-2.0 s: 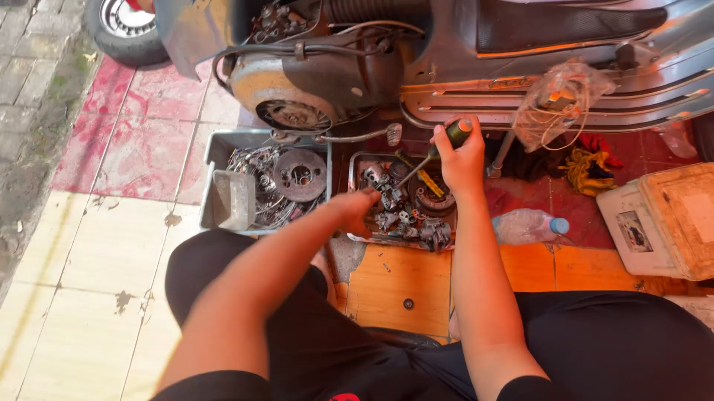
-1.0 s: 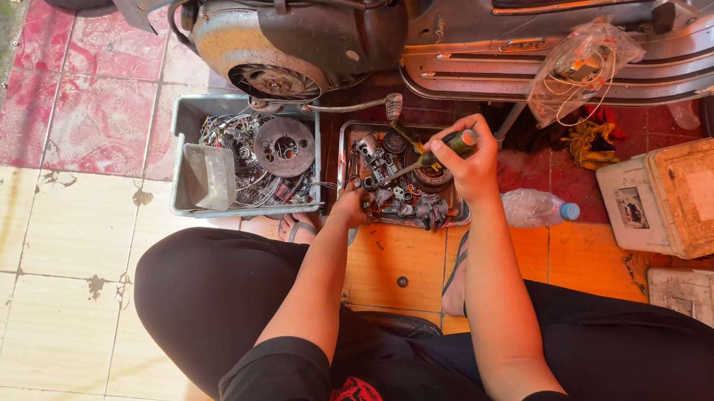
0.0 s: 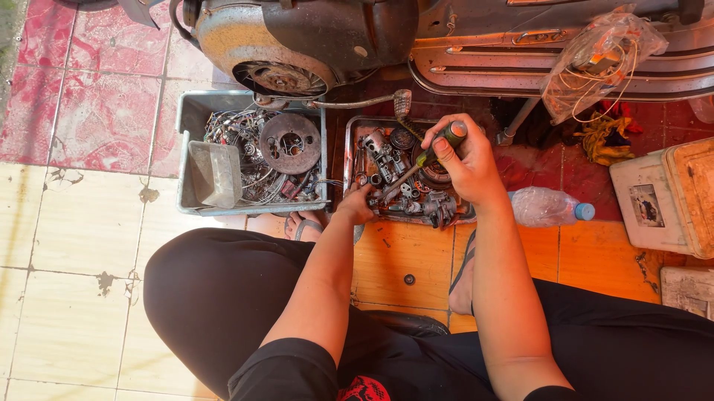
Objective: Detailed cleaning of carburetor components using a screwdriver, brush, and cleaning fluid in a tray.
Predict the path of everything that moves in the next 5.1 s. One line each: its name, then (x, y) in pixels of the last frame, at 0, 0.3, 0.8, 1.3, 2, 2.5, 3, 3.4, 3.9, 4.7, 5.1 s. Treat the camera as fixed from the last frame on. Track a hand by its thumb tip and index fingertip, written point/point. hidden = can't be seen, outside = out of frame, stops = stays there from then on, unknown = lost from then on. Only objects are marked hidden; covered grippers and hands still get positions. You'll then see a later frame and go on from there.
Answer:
green-handled screwdriver: (424, 159) (424, 160) (419, 162) (418, 162) (414, 163) (414, 163) (411, 164) (408, 161) (406, 158) stops
right hand: (438, 136)/(437, 130) (438, 136)/(437, 129) (433, 138)/(431, 131) (432, 139)/(430, 132) (427, 140)/(426, 133) (426, 141)/(425, 135) (423, 143)/(425, 131) (427, 138)/(441, 106) (413, 140)/(444, 102) (408, 136)/(431, 115) (418, 138)/(433, 110)

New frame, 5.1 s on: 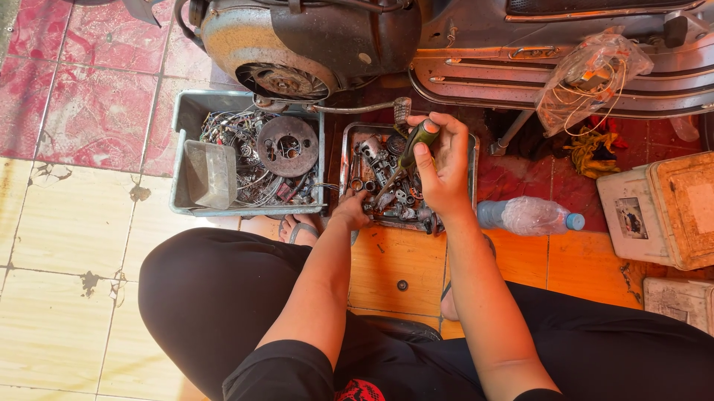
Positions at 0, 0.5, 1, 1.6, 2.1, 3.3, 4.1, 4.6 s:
right hand: (420, 143)/(436, 117) (403, 149)/(428, 121) (412, 145)/(427, 116) (420, 147)/(429, 119) (398, 151)/(428, 117) (412, 150)/(431, 115) (417, 151)/(425, 117) (413, 147)/(413, 121)

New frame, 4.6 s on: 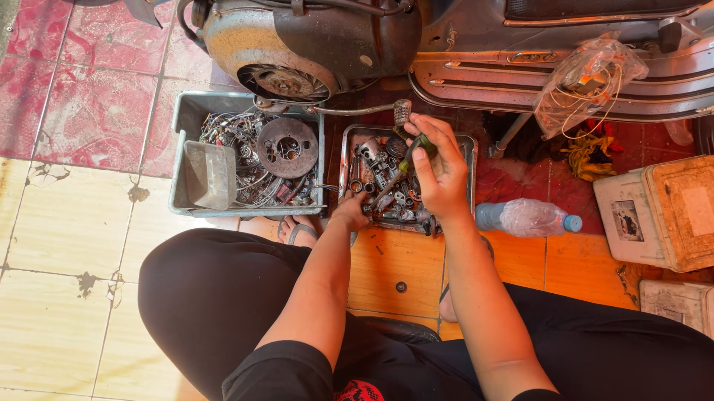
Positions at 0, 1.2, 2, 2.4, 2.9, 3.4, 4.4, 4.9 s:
right hand: (415, 148)/(415, 121) (395, 162)/(412, 130) (389, 160)/(404, 126) (407, 160)/(398, 123) (409, 165)/(401, 137) (400, 156)/(409, 152) (392, 175)/(398, 134) (404, 167)/(403, 132)

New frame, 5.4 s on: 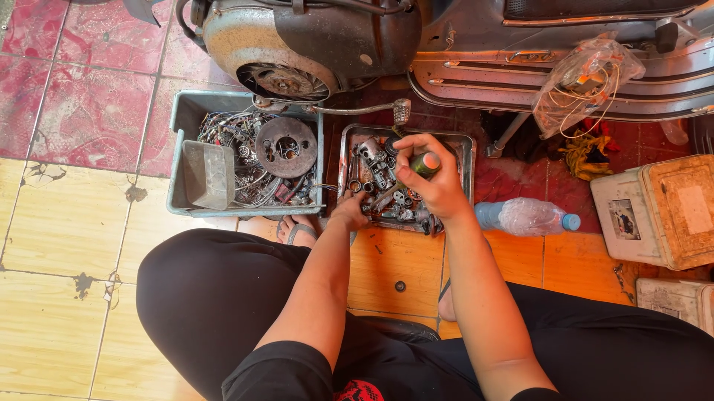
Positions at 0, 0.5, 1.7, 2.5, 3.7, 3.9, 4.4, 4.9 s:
green-handled screwdriver: (405, 180) (403, 181) (402, 177) (393, 169) (395, 180) (390, 172) (397, 180) (402, 178)
right hand: (395, 171)/(397, 145) (382, 174)/(399, 150) (388, 179)/(398, 155) (396, 163)/(405, 119) (388, 175)/(388, 146) (393, 172)/(397, 119) (383, 166)/(389, 144) (386, 168)/(409, 160)

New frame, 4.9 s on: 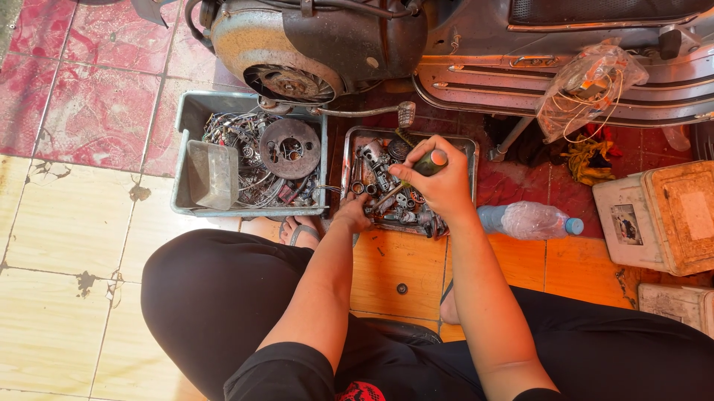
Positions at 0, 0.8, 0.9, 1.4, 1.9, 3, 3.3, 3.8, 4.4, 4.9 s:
green-handled screwdriver: (408, 179) (404, 173) (398, 172) (408, 181) (394, 177) (427, 182) stops
right hand: (392, 169)/(415, 161) (405, 153)/(405, 136) (396, 160)/(397, 130) (397, 157)/(412, 164) (386, 177)/(394, 146) (440, 148)/(445, 158) (444, 142)/(449, 152) stops

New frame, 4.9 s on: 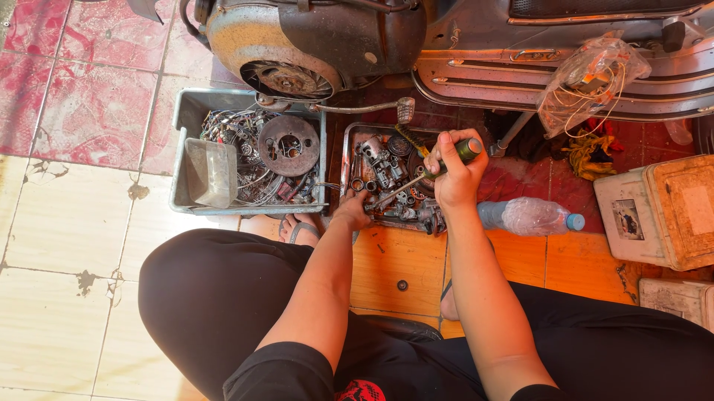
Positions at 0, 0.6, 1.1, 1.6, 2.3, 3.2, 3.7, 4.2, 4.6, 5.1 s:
green-handled screwdriver: (428, 174) (429, 174) (427, 174) (397, 175) (408, 176) (409, 172) (403, 171) (406, 175) (407, 179) (405, 184)
right hand: (445, 133)/(448, 145) (446, 132)/(449, 144) (442, 133)/(446, 144) (391, 173)/(388, 140) (395, 161)/(427, 157) (407, 146)/(409, 148) (403, 171)/(405, 138) (397, 164)/(431, 156) (396, 170)/(406, 162) (399, 179)/(407, 181)

